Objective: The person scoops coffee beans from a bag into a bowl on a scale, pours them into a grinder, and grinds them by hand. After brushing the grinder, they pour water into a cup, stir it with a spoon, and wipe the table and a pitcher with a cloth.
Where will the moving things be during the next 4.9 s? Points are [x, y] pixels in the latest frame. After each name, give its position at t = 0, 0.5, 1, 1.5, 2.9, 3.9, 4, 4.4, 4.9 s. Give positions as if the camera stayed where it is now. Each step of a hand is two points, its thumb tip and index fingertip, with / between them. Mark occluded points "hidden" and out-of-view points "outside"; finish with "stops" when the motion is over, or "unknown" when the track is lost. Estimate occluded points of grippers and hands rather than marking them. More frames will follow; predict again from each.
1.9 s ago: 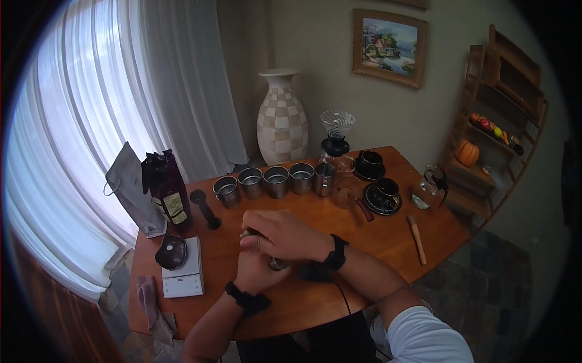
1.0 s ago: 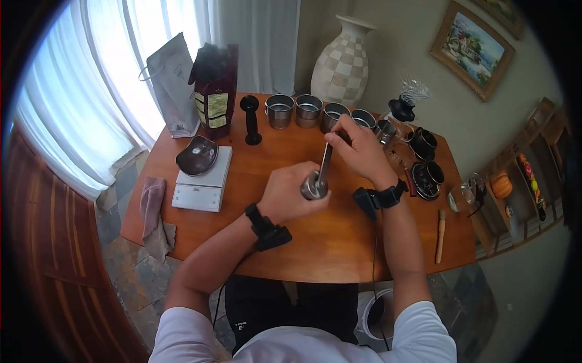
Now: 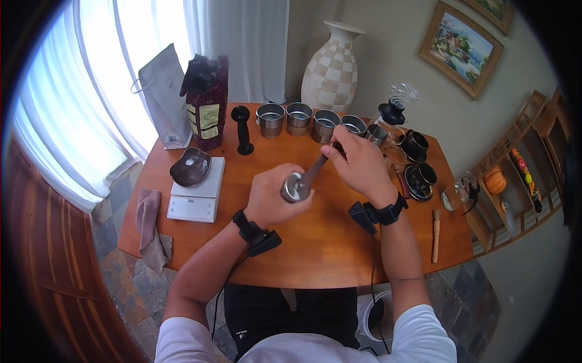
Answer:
steel hand-crank coffee grinder: [295, 188] [306, 188] [276, 167] [321, 211] [310, 187] [292, 180] [271, 164] [320, 211] [293, 235]
left hand: [310, 192]/[301, 178] [311, 202]/[305, 190] [293, 171]/[283, 157] [330, 212]/[325, 197] [314, 203]/[310, 187] [309, 188]/[301, 175] [289, 168]/[281, 159] [331, 213]/[324, 198] [328, 216]/[323, 194]
right hand: [326, 148]/[339, 143] [279, 237]/[285, 222] [319, 156]/[331, 153] [312, 156]/[323, 148] [301, 235]/[304, 215] [326, 158]/[336, 152] [320, 176]/[330, 166] [311, 156]/[320, 148] [292, 240]/[294, 221]

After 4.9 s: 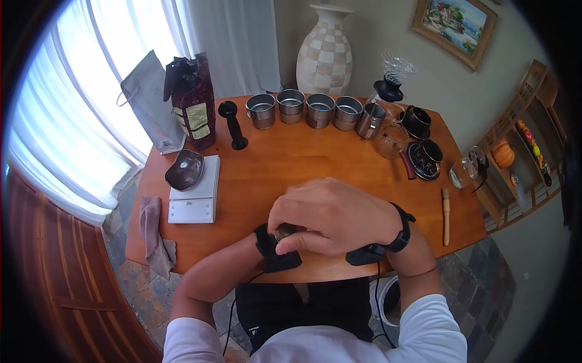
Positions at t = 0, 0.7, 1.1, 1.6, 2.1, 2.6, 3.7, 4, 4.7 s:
steel hand-crank coffee grinder: [286, 232] [321, 215] [268, 161] [266, 160] [314, 198] [275, 163] [279, 184] [277, 163] [284, 171]
left hand: [324, 207]/[317, 184] [337, 199]/[329, 184] [286, 160]/[275, 153] [288, 162]/[276, 153] [323, 200]/[315, 188] [291, 161]/[278, 154] [320, 193]/[316, 177] [294, 168]/[285, 158] [299, 176]/[288, 163]
right hand: [281, 239]/[281, 219] [283, 201]/[289, 185] [296, 197]/[307, 182] [316, 144]/[328, 139] [289, 144]/[303, 133] [297, 211]/[301, 193] [275, 194]/[282, 174] [315, 142]/[325, 138] [317, 148]/[330, 141]

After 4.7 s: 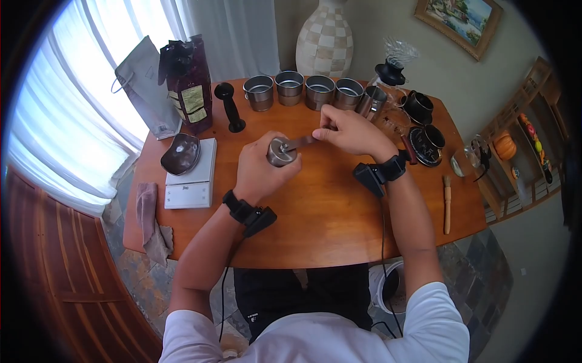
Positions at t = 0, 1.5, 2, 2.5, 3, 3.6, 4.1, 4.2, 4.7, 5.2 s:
steel hand-crank coffee grinder: [282, 152] [318, 170] [304, 153] [288, 134] [271, 137] [313, 178] [322, 184] [324, 185] [300, 159] [274, 132]
left hand: [297, 157]/[286, 144] [328, 178]/[329, 167] [313, 161]/[309, 146] [291, 143]/[286, 133] [279, 133]/[272, 124] [319, 181]/[319, 164] [317, 184]/[316, 168] [321, 189]/[322, 171] [297, 150]/[292, 142] [278, 133]/[273, 122]
right hand: [316, 129]/[329, 122] [311, 114]/[321, 107] [289, 170]/[287, 152] [305, 178]/[308, 166] [327, 123]/[329, 114] [316, 110]/[323, 97] [291, 179]/[298, 160] [304, 127]/[314, 111] [284, 194]/[292, 170] [318, 161]/[325, 143]

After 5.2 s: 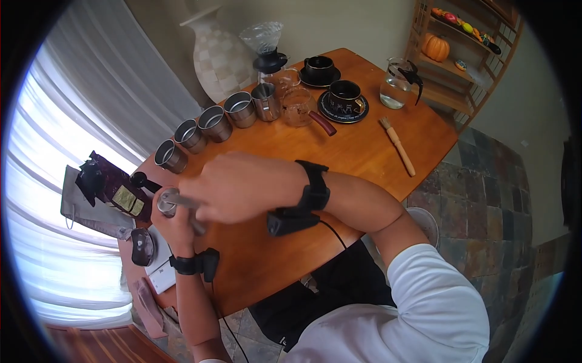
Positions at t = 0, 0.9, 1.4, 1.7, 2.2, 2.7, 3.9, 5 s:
steel hand-crank coffee grinder: [171, 204] [177, 226] [193, 205] [217, 212] [184, 230] [179, 204] [166, 206] [171, 209]
left hand: [185, 195]/[177, 188] [248, 216]/[236, 203] [210, 201]/[199, 195] [235, 210]/[220, 198] [232, 210]/[218, 199] [196, 197]/[185, 191] [185, 195]/[174, 191] [195, 196]/[183, 190]
right hand: [205, 213]/[205, 192] [176, 236]/[175, 215] [203, 255]/[198, 234] [198, 163]/[206, 149] [187, 250]/[180, 231] [197, 241]/[198, 223] [199, 233]/[200, 213] [202, 206]/[206, 189]

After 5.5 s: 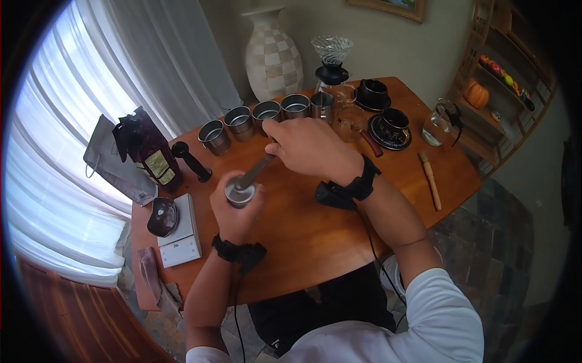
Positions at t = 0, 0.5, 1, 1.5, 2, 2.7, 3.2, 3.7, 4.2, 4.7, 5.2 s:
steel hand-crank coffee grinder: [240, 191] [278, 210] [235, 199] [237, 188] [234, 188] [214, 184] [230, 184] [275, 213] [276, 225] [242, 198] [209, 183]
left hand: [268, 194]/[255, 180] [288, 207]/[278, 194] [290, 209]/[280, 196] [253, 186]/[241, 178] [255, 187]/[244, 179] [239, 179]/[228, 173] [249, 185]/[237, 177] [290, 213]/[276, 195] [291, 212]/[281, 197] [264, 199]/[254, 186] [238, 178]/[226, 172]
right hand: [265, 153]/[273, 141] [250, 161]/[261, 147] [233, 208]/[237, 190] [250, 233]/[253, 214] [268, 158]/[278, 146] [259, 177]/[268, 165] [264, 161]/[274, 151] [236, 166]/[245, 154] [221, 208]/[226, 189] [239, 245]/[241, 227] [248, 194]/[255, 178]

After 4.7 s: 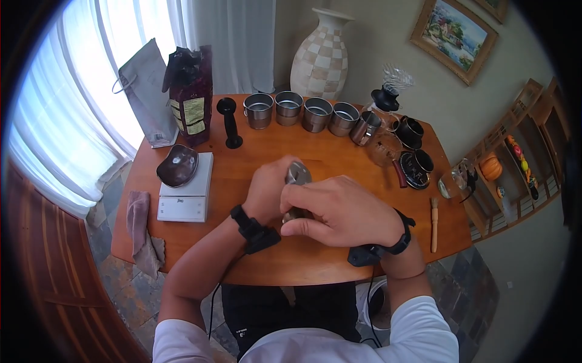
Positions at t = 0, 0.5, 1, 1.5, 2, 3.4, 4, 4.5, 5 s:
steel hand-crank coffee grinder: [296, 178] [261, 150] [274, 155] [300, 177] [317, 206] [270, 153] [271, 154] [286, 168] [296, 182]
left hand: [308, 186]/[301, 171] [287, 158]/[275, 147] [300, 168]/[291, 157] [312, 192]/[308, 177] [326, 213]/[319, 196] [295, 162]/[284, 150] [296, 162]/[283, 153] [306, 176]/[297, 163] [318, 191]/[310, 178]
right hand: [290, 222]/[297, 205] [307, 176]/[317, 164] [319, 143]/[331, 140] [317, 142]/[327, 136] [295, 160]/[302, 147] [320, 155]/[331, 150] [322, 169]/[334, 161] [329, 152]/[340, 144] [325, 141]/[337, 137]

